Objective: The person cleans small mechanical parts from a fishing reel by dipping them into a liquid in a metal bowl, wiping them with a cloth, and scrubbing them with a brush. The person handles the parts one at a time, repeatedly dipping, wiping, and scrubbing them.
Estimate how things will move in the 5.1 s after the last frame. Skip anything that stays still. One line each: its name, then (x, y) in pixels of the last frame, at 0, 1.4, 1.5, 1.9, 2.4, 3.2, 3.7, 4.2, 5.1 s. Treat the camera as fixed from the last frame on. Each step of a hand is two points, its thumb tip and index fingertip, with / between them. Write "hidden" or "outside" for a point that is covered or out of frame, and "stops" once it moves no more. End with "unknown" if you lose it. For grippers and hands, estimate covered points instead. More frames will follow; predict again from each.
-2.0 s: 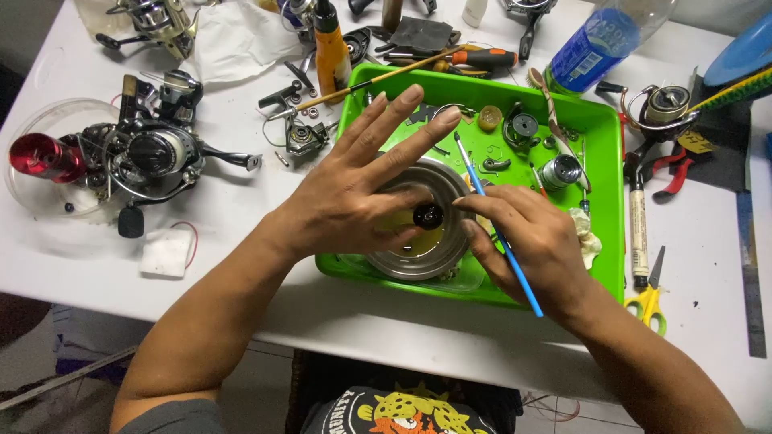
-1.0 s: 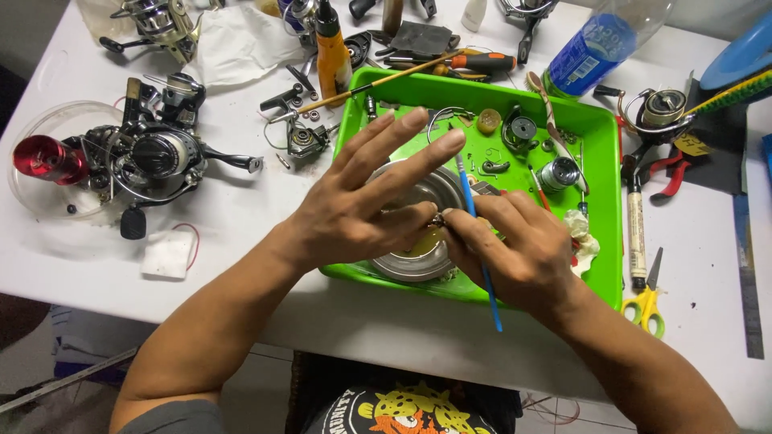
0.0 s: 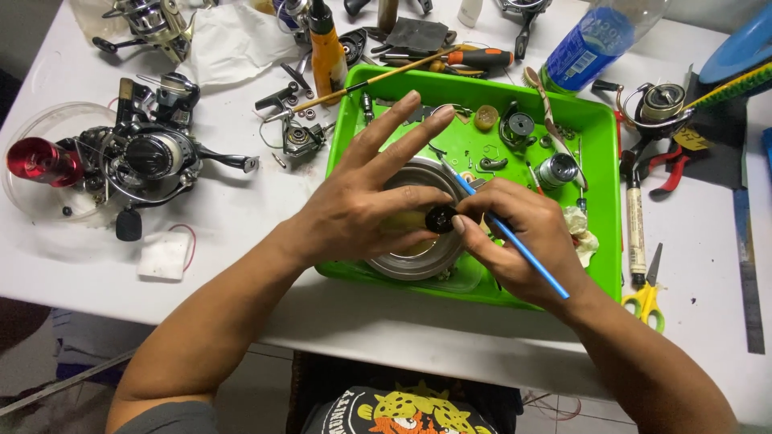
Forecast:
small round black reel part: (440, 219) (433, 208) (434, 206) (439, 191) (443, 190) (437, 221) (439, 223) (448, 227) (468, 214)
blue-handled paintbrush: (499, 223) (553, 211) (550, 207) (602, 192) (588, 200) (735, 253) (608, 213) (533, 188) (533, 188)
red utility knife: (518, 212) (518, 212) (518, 212) (518, 212) (540, 199) (691, 257) stops
left hand: (447, 229)/(443, 201) (429, 222)/(433, 190) (432, 224)/(435, 187) (437, 209)/(440, 176) (443, 208)/(444, 177) (436, 239)/(430, 204) (440, 239)/(432, 208) (446, 244)/(452, 210) (417, 205)/(427, 147)
right hand: (455, 221)/(461, 221) (537, 221)/(544, 186) (534, 224)/(547, 187) (582, 206)/(583, 185) (531, 223)/(562, 196) (672, 247)/(712, 269) (581, 228)/(593, 215) (536, 210)/(554, 198) (464, 222)/(486, 206)

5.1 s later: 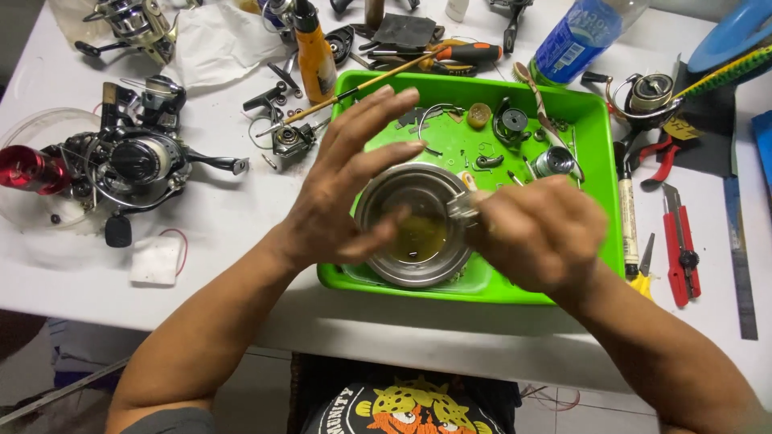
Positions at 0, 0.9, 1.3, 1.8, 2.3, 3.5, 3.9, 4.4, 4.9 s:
small round black reel part: (462, 211) (468, 198) (446, 219) (445, 219) (442, 222) (442, 226) (439, 218) (442, 212) (442, 209)
crumpled white wiping cloth: (587, 236) (587, 236) (587, 236) (587, 236) (587, 236) (587, 236) (587, 236) (587, 236) (642, 187)
left hand: (410, 204)/(418, 145) (424, 220)/(437, 186) (438, 232)/(452, 195) (436, 233)/(452, 194) (437, 235)/(450, 200) (436, 237)/(449, 210) (430, 229)/(447, 200) (430, 228)/(451, 191) (431, 226)/(450, 187)
right hand: (458, 220)/(479, 203) (472, 209)/(474, 198) (451, 226)/(452, 228) (473, 230)/(479, 209) (450, 229)/(449, 219) (446, 219)/(450, 219) (525, 209)/(543, 179) (584, 235)/(598, 217) (651, 202)/(678, 180)

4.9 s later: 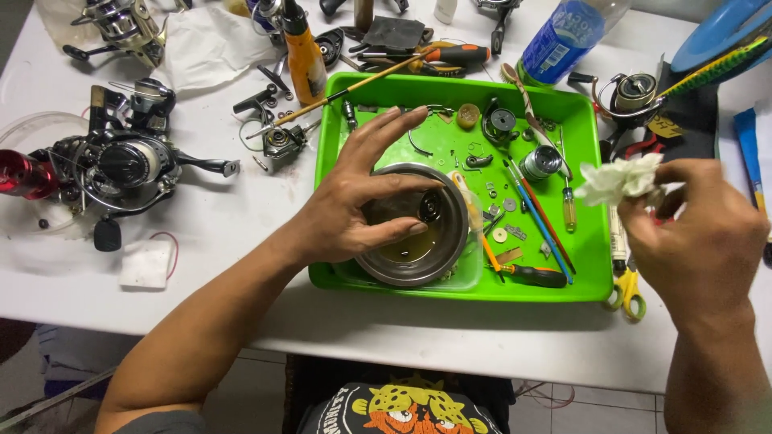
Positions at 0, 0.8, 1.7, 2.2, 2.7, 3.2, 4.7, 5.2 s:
small round black reel part: (431, 206) hidden (432, 221) (435, 221) (435, 220) (434, 235) hidden (432, 207)
crumpled white wiping cloth: (620, 180) (420, 196) (435, 203) (435, 207) (439, 207) (436, 221) (436, 194) (484, 180)
left hand: (420, 223)/(439, 185) (419, 217)/(434, 199) (419, 222)/(416, 212) (423, 223)/(424, 215) (420, 220)/(419, 208) (428, 237)/(418, 230) (424, 216)/(426, 175) (419, 220)/(422, 166)
right hand: (635, 197)/(660, 175) (441, 219)/(431, 199) (443, 222)/(439, 209) (444, 223)/(433, 210) (436, 229)/(432, 218) (443, 236)/(432, 230) (444, 210)/(439, 201) (490, 177)/(482, 169)

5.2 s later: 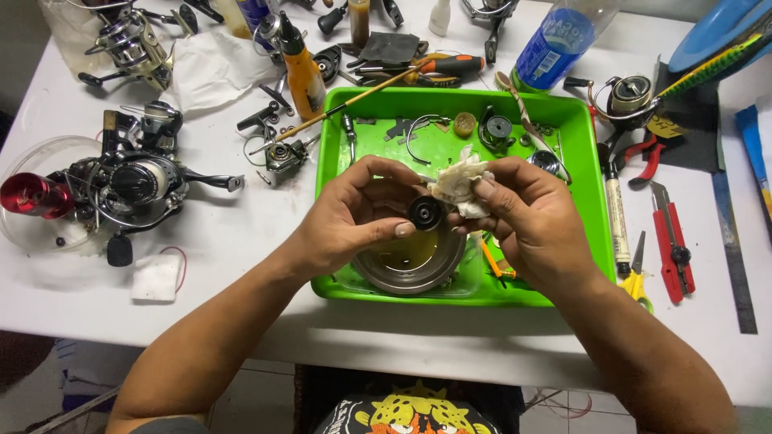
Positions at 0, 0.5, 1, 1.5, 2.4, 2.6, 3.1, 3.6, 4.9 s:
small round black reel part: (425, 213) (423, 212) (418, 212) (417, 213) (415, 211) (387, 195) hidden hidden (378, 194)
crumpled white wiping cloth: (461, 186) (457, 186) (454, 190) (455, 190) (457, 193) (453, 191) (431, 212) (427, 211) (488, 188)
left hand: (412, 227)/(414, 174) (412, 226)/(419, 172) (409, 225)/(419, 171) (407, 229)/(418, 175) (403, 222)/(419, 186) (385, 200)/(408, 175) (414, 220)/(407, 211) (404, 209)/(400, 213) (388, 211)/(401, 176)
right hand: (480, 183)/(473, 175) (476, 181)/(468, 180) (472, 186)/(466, 181) (474, 187)/(464, 181) (473, 189)/(468, 179) (469, 193)/(464, 179) (443, 222)/(438, 194) (461, 209)/(452, 202) (485, 195)/(487, 173)

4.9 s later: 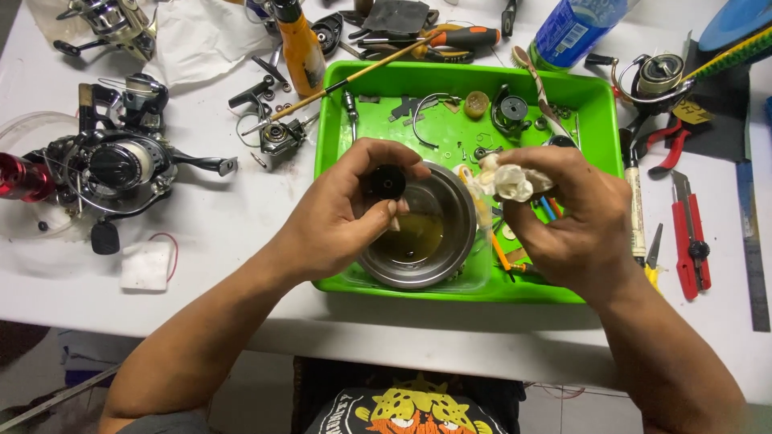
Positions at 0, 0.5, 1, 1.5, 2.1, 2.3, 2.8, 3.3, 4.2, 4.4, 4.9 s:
small round black reel part: (386, 183) (415, 205) (423, 226) (427, 234) (441, 231) (438, 221) (429, 219) (434, 229) (437, 209) (438, 214) (436, 231)
crumpled white wiping cloth: (509, 180) (532, 165) (490, 195) (491, 214) (484, 220) (482, 204) (443, 215) (444, 226) (475, 208) (455, 211) (444, 231)
left hand: (397, 203)/(412, 164) (421, 228)/(426, 170) (432, 258)/(439, 178) (438, 276)/(434, 184) (440, 257)/(447, 207) (438, 248)/(443, 202) (429, 239)/(436, 200) (438, 246)/(439, 211) (432, 237)/(444, 192) (435, 241)/(448, 196) (438, 258)/(442, 228)
right hand: (505, 187)/(509, 162) (504, 181)/(514, 189) (489, 202)/(478, 189) (466, 227)/(471, 236) (458, 232)/(456, 238) (477, 222)/(479, 191) (452, 235)/(442, 216) (447, 239)/(450, 228) (478, 220)/(483, 193) (461, 218)/(464, 202) (443, 244)/(446, 236)

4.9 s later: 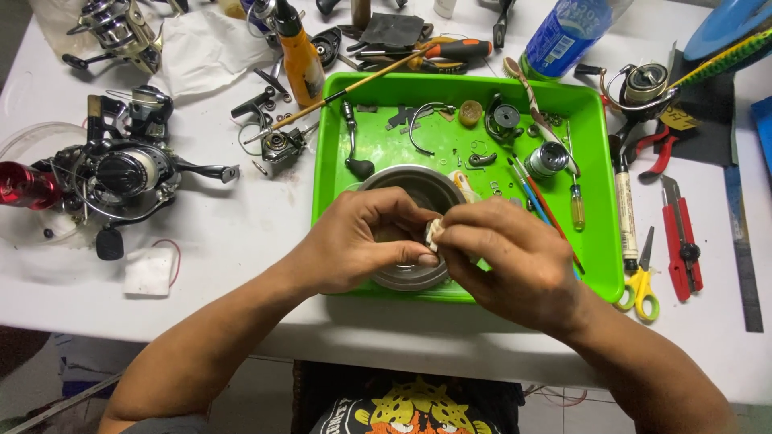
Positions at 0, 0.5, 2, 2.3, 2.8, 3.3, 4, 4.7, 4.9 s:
crumpled white wiping cloth: (435, 233) (447, 224) (442, 219) (444, 217) (443, 213) (441, 216) (444, 223) (486, 195) (441, 232)
left hand: (432, 260)/(436, 231) (440, 248)/(439, 215) (431, 246)/(438, 219) (434, 246)/(441, 211) (424, 229)/(441, 190) (437, 252)/(451, 194) (443, 259)/(443, 222) (423, 246)/(440, 204) (434, 249)/(444, 219)
right hand: (436, 245)/(438, 237) (451, 219)/(452, 216) (445, 226)/(446, 220) (451, 220)/(449, 213) (456, 223)/(460, 212) (450, 222)/(453, 212) (446, 235)/(450, 228) (493, 200)/(497, 184) (458, 249)/(442, 235)

